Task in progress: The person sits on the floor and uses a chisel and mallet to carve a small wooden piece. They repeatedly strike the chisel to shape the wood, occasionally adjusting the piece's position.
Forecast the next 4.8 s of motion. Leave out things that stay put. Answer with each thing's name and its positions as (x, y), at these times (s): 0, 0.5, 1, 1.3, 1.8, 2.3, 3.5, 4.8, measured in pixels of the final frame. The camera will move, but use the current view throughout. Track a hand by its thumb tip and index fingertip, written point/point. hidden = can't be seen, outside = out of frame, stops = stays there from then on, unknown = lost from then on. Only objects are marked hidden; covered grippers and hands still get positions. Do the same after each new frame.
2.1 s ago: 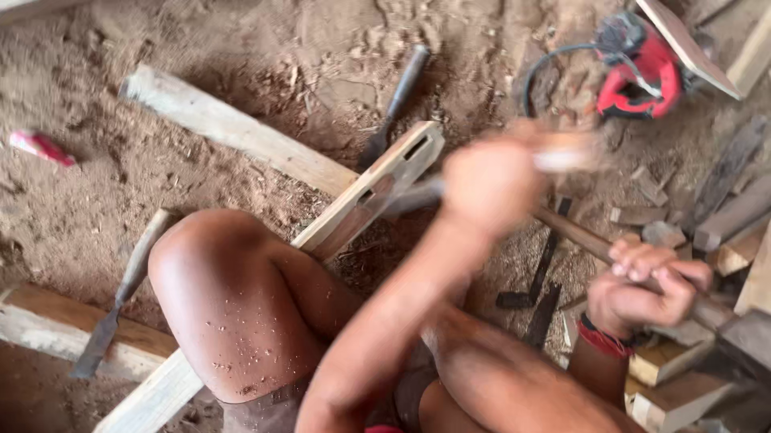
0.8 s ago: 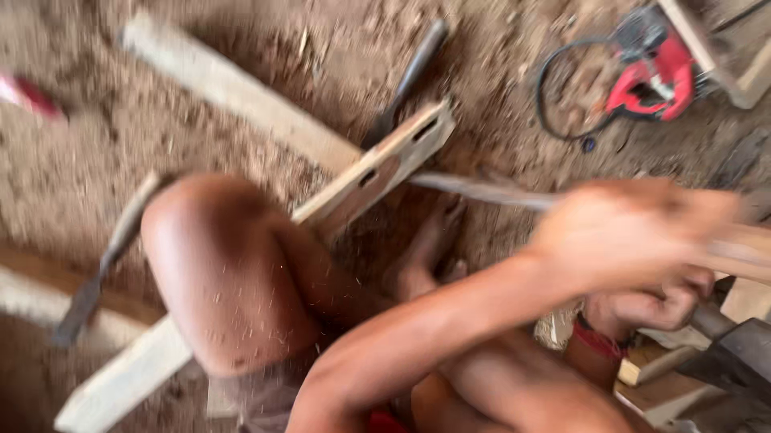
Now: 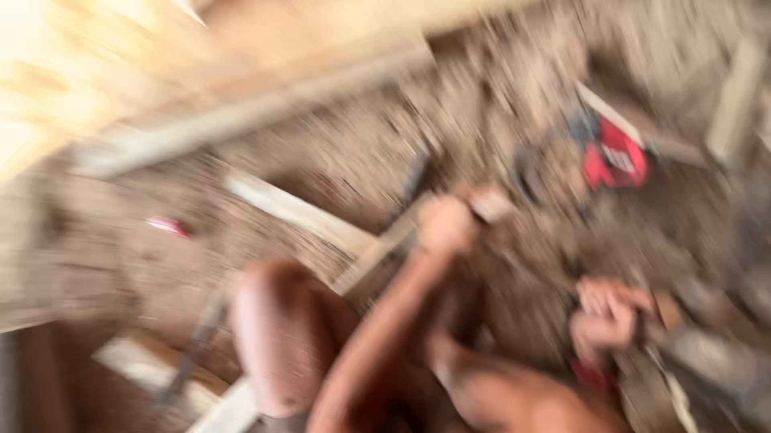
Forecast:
adze with heavy steel head and wooden handle: (663, 331) (569, 253) (605, 251) (611, 261) (626, 312) (626, 347) (587, 319) (585, 335)
narrow mortise chisel with frayed wooden handle: (452, 216) (167, 292) outside outside (213, 418) stops
wide chisel with pale wooden handle: (199, 343) (199, 343) (199, 343) (199, 343) (199, 343) hidden (165, 386) (397, 236)
wide chisel with dark handle: (410, 186) (410, 186) (410, 186) (410, 186) (410, 186) (415, 175) (376, 189) (376, 189)
left hand: (500, 223)/(480, 205) (263, 194)/(275, 169) (243, 408)/(222, 387) (239, 367)/(219, 362) (218, 282)/(210, 269) (405, 196)/(390, 183) (200, 339)/(198, 315) (392, 237)/(390, 231)
right hand: (624, 295)/(622, 304) (557, 229)/(562, 238) (572, 228)/(575, 243) (578, 232)/(582, 244) (596, 276)/(594, 285) (588, 308)/(593, 313) (594, 320)/(593, 333) (558, 285)/(554, 293)

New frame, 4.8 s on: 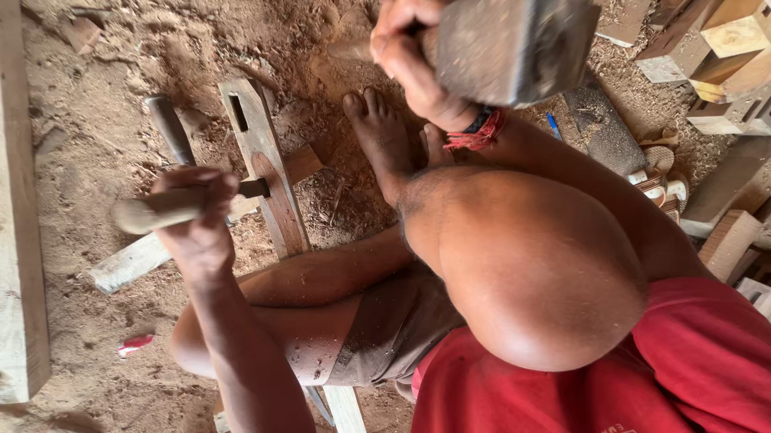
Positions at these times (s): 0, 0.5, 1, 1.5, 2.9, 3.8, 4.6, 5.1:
adze with heavy steel head and wooden handle: (464, 48) (295, 212) (242, 221) (248, 126) (420, 35) (388, 130) (263, 168) (270, 156)
wide chisel with pale wooden handle: (187, 204) hidden hidden hidden (216, 163) (223, 218) hidden hidden
left hand: (228, 179)/(218, 176) (253, 205)/(241, 196) (241, 199)/(226, 187) (238, 173)/(218, 154) (255, 144)/(245, 147) (249, 203)/(239, 198) (253, 185)/(242, 175) (260, 191)/(244, 183)
right hand: (388, 32)/(394, 44) (281, 174)/(290, 155) (276, 173)/(271, 155) (308, 175)/(276, 151) (362, 51)/(372, 49) (299, 140)/(301, 131) (261, 186)/(257, 163) (265, 167)/(263, 151)

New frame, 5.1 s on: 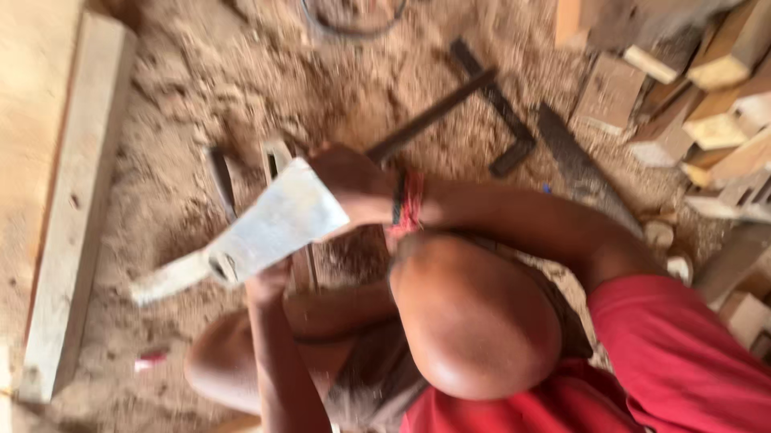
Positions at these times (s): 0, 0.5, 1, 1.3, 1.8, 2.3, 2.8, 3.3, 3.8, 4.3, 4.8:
adze with heavy steel head and wooden handle: (295, 207) (325, 191) (417, 97) (434, 40) (439, 31) (384, 86) (412, 48) (438, 78) (429, 87) (446, 89) (474, 49)
narrow mortise chisel with frayed wooden handle: hidden hidden hidden (255, 421) (255, 421) (255, 421) (255, 421) (233, 383) (206, 335) (169, 271) (287, 228)
wide chisel with pale wooden handle: hidden (302, 278) (109, 296) (297, 201) (287, 192) (294, 211) (156, 394) (277, 420) (244, 408) stops
left hand: (286, 234)/(274, 226) (319, 247)/(301, 239) (175, 254)/(130, 252) (314, 168)/(294, 172) (287, 147)/(297, 162) (312, 181)/(300, 179) (166, 333)/(145, 327) (289, 359)/(272, 359) (130, 402)/(91, 413) (205, 224)/(166, 233) (325, 191)/(298, 185)
right hand: (290, 215)/(290, 202) (316, 194)/(317, 186) (368, 118)/(372, 111) (396, 57)/(403, 51) (392, 54)/(400, 51) (374, 144)/(341, 123) (397, 49)/(411, 59) (390, 94)/(397, 91) (381, 103)/(387, 99) (393, 97)/(401, 101) (419, 54)/(430, 50)

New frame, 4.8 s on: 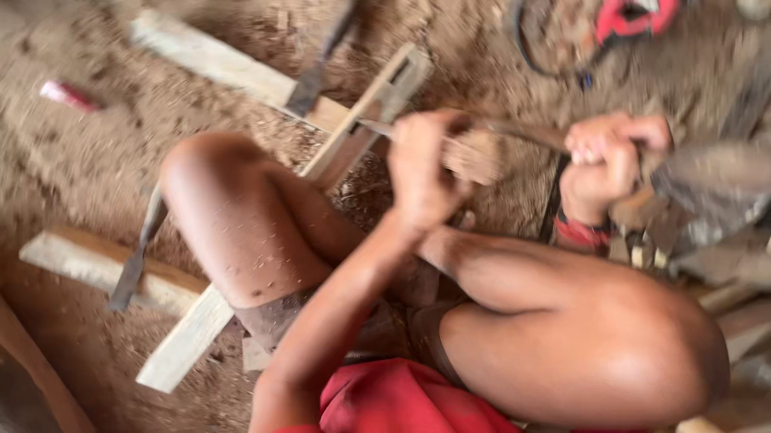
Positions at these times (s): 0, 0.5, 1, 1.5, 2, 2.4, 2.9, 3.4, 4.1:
adze with heavy steel head and wooden handle: (657, 171) (768, 136) outside (683, 114) (723, 134) (726, 164) (683, 178) (680, 180) (629, 181)
narrow mortise chisel with frayed wooden handle: (428, 144) (401, 150) (431, 106) (408, 139) (449, 63) (494, 109) (458, 152) (432, 140) (357, 174)
left hand: (467, 148)/(458, 120) (462, 146)/(448, 121) (481, 83)/(473, 73) (462, 150)/(449, 112) (495, 44)/(490, 25) (553, 110)/(564, 72) (510, 166)/(519, 140) (490, 154)/(472, 118) (417, 181)/(411, 155)
right hand: (616, 131)/(626, 138) (742, 133)/(757, 127) (658, 94)/(656, 86) (566, 125)/(570, 123) (658, 106)/(663, 113) (673, 135)/(677, 138) (635, 148)/(643, 152) (629, 149)/(637, 149) (551, 151)/(556, 156)

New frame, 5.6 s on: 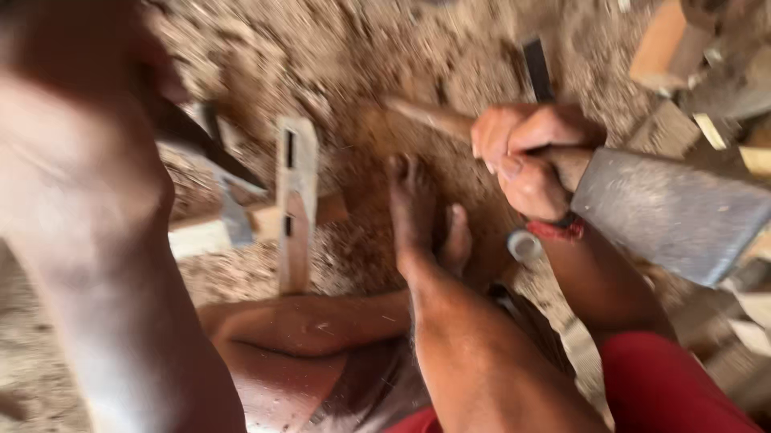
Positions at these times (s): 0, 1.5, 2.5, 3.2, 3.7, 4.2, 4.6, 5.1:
adze with heavy steel head and wooden handle: (590, 178) outside (590, 70) (630, 142) (648, 210) (633, 211) (655, 220) (651, 218)
narrow mortise chisel with frayed wooden handle: (157, 108) (295, 211) (278, 302) (290, 202) (289, 158) (224, 194) (263, 231) (294, 156)
left hand: (170, 50)/(164, 59) (328, 223)/(318, 198) (307, 310)/(288, 283) (322, 182)/(321, 184) (315, 87)/(309, 69) (222, 166)/(229, 177) (275, 222)/(280, 209) (326, 123)/(312, 96)
right hand: (504, 159)/(519, 157) (681, 204)/(725, 198) (524, 65)/(529, 71) (566, 121)/(575, 125) (572, 177)/(590, 177) (566, 174)/(585, 175) (581, 182)/(600, 180) (577, 184)/(596, 180)

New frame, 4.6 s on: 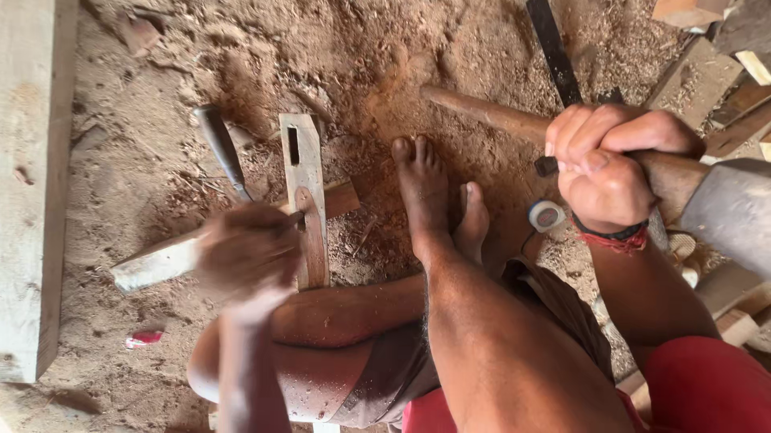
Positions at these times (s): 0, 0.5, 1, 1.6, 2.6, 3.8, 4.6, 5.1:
adze with heavy steel head and wooden handle: (687, 189) (682, 186) (638, 160) (724, 188) (674, 121) outside (624, 98) (652, 99)
narrow mortise chisel with frayed wooden handle: (259, 241) (276, 162) (235, 193) (293, 214) (298, 197) (273, 212) (223, 182) (284, 165)
left hand: (270, 230)/(275, 216) (304, 123)/(287, 96) (274, 179)/(263, 179) (337, 217)/(313, 196) (329, 187)/(306, 168) (316, 134)/(315, 134) (250, 169)/(240, 167) (311, 123)/(304, 110)
right hand: (596, 152)/(618, 149) (592, 155)/(614, 148) (562, 134)/(578, 133) (605, 157)/(617, 165) (592, 42)/(627, 72) (450, 92)/(479, 100) (539, 75)/(562, 79) (560, 74)/(578, 79)

